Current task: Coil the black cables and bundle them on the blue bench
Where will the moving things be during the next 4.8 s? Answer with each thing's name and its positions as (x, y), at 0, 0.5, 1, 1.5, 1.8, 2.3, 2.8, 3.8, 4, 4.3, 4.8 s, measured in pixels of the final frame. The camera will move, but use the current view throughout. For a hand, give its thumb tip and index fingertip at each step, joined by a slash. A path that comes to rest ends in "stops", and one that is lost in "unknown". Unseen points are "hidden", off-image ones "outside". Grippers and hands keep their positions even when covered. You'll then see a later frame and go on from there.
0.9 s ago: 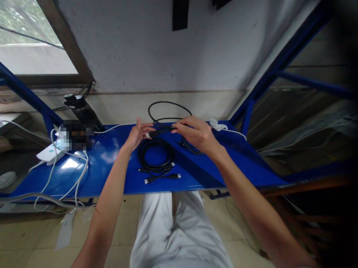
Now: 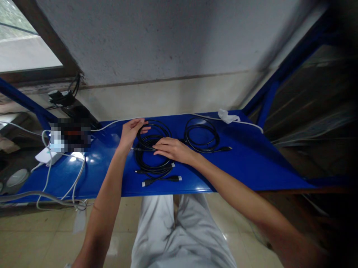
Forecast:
coiled black cable: (154, 136) (153, 144) (154, 147) stops
left hand: (146, 119)/(146, 121) (150, 127)/(148, 124) (150, 137)/(149, 131) (151, 137)/(149, 135) (151, 137)/(150, 134) (153, 133)/(151, 134) (153, 129)/(152, 125) (163, 135)/(160, 136) (163, 134)/(159, 135) (162, 132)/(158, 132) (162, 133)/(160, 131)
right hand: (156, 155)/(151, 150) (153, 161)/(149, 156) (153, 161)/(150, 157) (153, 162)/(154, 157) (153, 162)/(157, 157) (153, 156)/(159, 156) (160, 135)/(164, 138) (161, 133)/(162, 135) (160, 135)/(162, 133) (161, 134)/(162, 132) (162, 134)/(164, 131)

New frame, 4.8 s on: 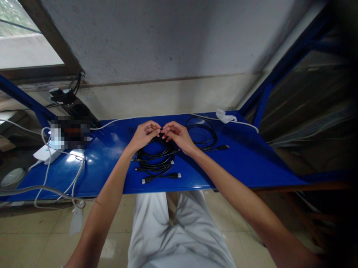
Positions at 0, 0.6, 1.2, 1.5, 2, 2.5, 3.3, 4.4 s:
left hand: (162, 131)/(160, 129) (164, 135)/(161, 131) (163, 134)/(161, 131) (150, 123)/(147, 123) (133, 126)/(133, 126) (144, 125)/(144, 126) (155, 134)/(152, 131) (155, 139)/(153, 135)
right hand: (163, 131)/(164, 129) (162, 134)/(164, 130) (162, 131)/(164, 129) (164, 130)/(165, 128) (165, 130)/(166, 129) (165, 130)/(166, 130) (157, 161)/(156, 151) (159, 172)/(158, 167)

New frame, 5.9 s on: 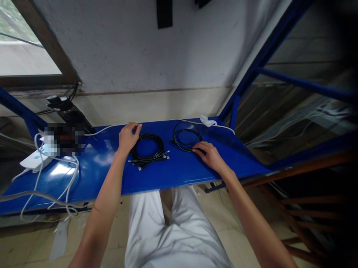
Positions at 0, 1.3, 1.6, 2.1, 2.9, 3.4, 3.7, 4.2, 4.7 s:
coiled black cable: (187, 137) (187, 137) (187, 137) (187, 137) (188, 140) (194, 139) (195, 136) (161, 142) (163, 144)
bundle of coiled black cables: (148, 150) (148, 150) (148, 150) (148, 150) (148, 150) (148, 150) (148, 150) (160, 151) (162, 149)
left hand: (142, 125)/(141, 128) (160, 137)/(157, 127) (154, 131)/(153, 127) (144, 123)/(142, 122) (132, 129)/(129, 126) (143, 133)/(139, 138) (145, 138)/(142, 138) (150, 131)/(148, 137) (149, 127)/(149, 134)
right hand: (193, 150)/(192, 150) (168, 127)/(168, 129) (150, 128)/(152, 129) (153, 130)/(152, 127) (179, 158)/(183, 147) (184, 152)/(190, 151) (187, 143)/(191, 145) (149, 156)/(156, 151) (158, 142)/(159, 142)

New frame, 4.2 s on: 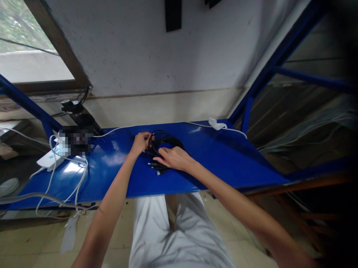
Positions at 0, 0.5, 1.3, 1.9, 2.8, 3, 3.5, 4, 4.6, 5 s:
coiled black cable: (167, 146) (168, 148) (168, 147) (171, 147) (177, 142) stops
bundle of coiled black cables: (166, 155) (168, 153) (168, 151) (172, 151) (177, 147) stops
left hand: (156, 134)/(154, 139) (155, 130)/(154, 137) (151, 126)/(155, 131) (145, 124)/(149, 128) (132, 123)/(137, 128) stops
right hand: (154, 160)/(161, 154) (164, 147)/(165, 146) (167, 142)/(165, 136) (177, 140)/(170, 135) (198, 116)/(192, 125) stops

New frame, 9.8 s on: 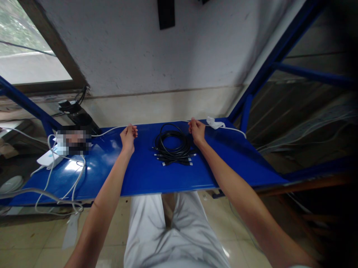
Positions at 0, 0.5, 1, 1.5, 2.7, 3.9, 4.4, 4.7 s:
coiled black cable: (173, 141) (173, 141) (173, 141) (173, 141) (173, 141) (188, 137) (193, 133) (192, 120)
bundle of coiled black cables: (173, 147) (173, 147) (173, 147) (173, 147) (173, 147) (183, 144) stops
right hand: (193, 115)/(189, 124) (193, 115)/(189, 125) (193, 115)/(189, 125) (193, 115)/(189, 125) (193, 115)/(189, 124) (184, 150)/(188, 150) (186, 140)/(191, 143) (181, 125)/(191, 131)

